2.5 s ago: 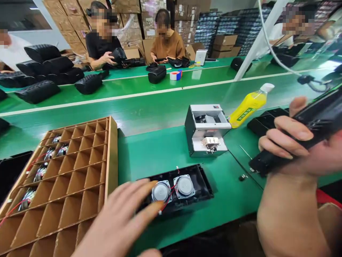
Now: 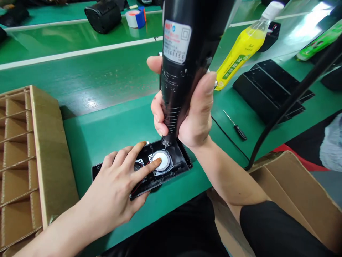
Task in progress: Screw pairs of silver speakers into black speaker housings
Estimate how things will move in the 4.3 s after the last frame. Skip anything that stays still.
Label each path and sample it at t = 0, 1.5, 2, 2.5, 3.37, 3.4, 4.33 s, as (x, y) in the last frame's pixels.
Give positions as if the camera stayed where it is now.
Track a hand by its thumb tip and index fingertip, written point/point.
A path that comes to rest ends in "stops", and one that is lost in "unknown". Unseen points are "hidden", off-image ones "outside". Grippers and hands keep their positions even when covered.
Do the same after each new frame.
black electric screwdriver: (183, 61) hidden hidden hidden (84, 112) (85, 112) hidden
black housing with two silver speakers: (143, 170) (148, 167) stops
left hand: (143, 185)/(160, 161) (153, 193)/(161, 165) (143, 192)/(158, 165) stops

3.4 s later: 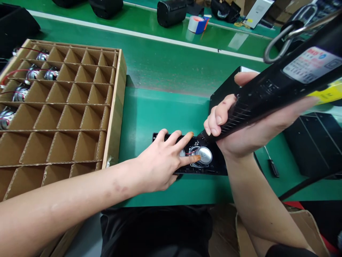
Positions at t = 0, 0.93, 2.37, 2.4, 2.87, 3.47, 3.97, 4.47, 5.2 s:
black electric screwdriver: (273, 89) (292, 85) hidden hidden hidden hidden (316, 51) (285, 64) (284, 72)
black housing with two silver speakers: (191, 156) (192, 155) (198, 153) (199, 153) (196, 153) stops
left hand: (177, 175)/(202, 156) (177, 174)/(201, 156) (187, 171)/(206, 152) (190, 171)/(206, 150) (181, 157)/(186, 145) (182, 158)/(185, 144) (185, 157)/(187, 143) stops

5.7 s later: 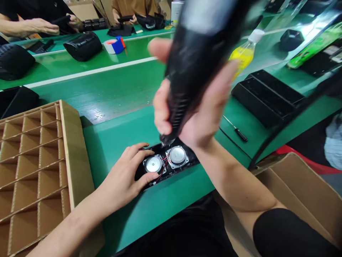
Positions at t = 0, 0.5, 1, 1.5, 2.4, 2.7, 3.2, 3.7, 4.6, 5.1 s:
black electric screwdriver: (195, 61) (278, 23) (280, 23) hidden (128, 121) (126, 119) (121, 127) (136, 120) (291, 7) (313, 23)
black housing with two silver speakers: (165, 162) (165, 164) (179, 164) (177, 165) (175, 166) (175, 167) (177, 165) (179, 165) (153, 169) (153, 168)
left hand: (156, 172)/(154, 155) (141, 187)/(154, 166) (157, 194)/(166, 170) (151, 199)/(165, 169) (152, 193)/(165, 168) (152, 193)/(166, 168) (152, 192)/(165, 168) (149, 194)/(164, 170) (141, 195)/(140, 165) (155, 182)/(165, 159)

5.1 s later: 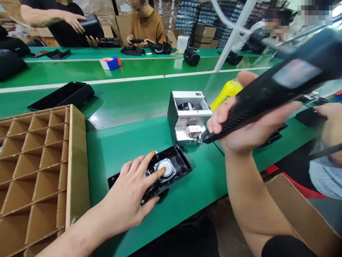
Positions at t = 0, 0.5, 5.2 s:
black electric screwdriver: (270, 89) (228, 139) (171, 188)
left hand: (154, 192)/(165, 169) (155, 195)/(166, 171) (152, 204)/(162, 172)
right hand: (322, 85)/(240, 72) (283, 133)/(214, 112) (182, 184)/(166, 169)

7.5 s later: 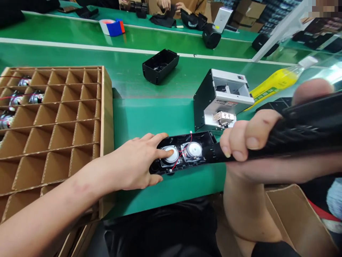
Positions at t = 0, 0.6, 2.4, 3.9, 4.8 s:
black electric screwdriver: (297, 132) (242, 134) outside (231, 141) (201, 148)
black housing with two silver speakers: (182, 153) (181, 153) (189, 154) (187, 154) (184, 155)
left hand: (158, 178)/(172, 155) (159, 179)/(172, 155) (165, 175)/(178, 153) (163, 181)/(180, 152) (164, 181)/(180, 154)

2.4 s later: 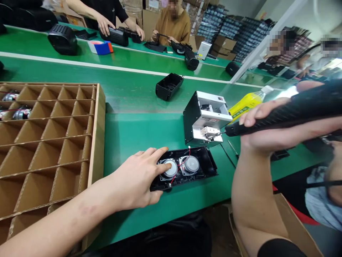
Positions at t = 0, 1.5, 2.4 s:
black electric screwdriver: (291, 111) (210, 160) (187, 166)
left hand: (158, 191)/(170, 167) (156, 198)/(172, 167) (156, 199)/(172, 168)
right hand: (334, 100)/(256, 100) (266, 152)/(200, 129) (206, 174)/(181, 136)

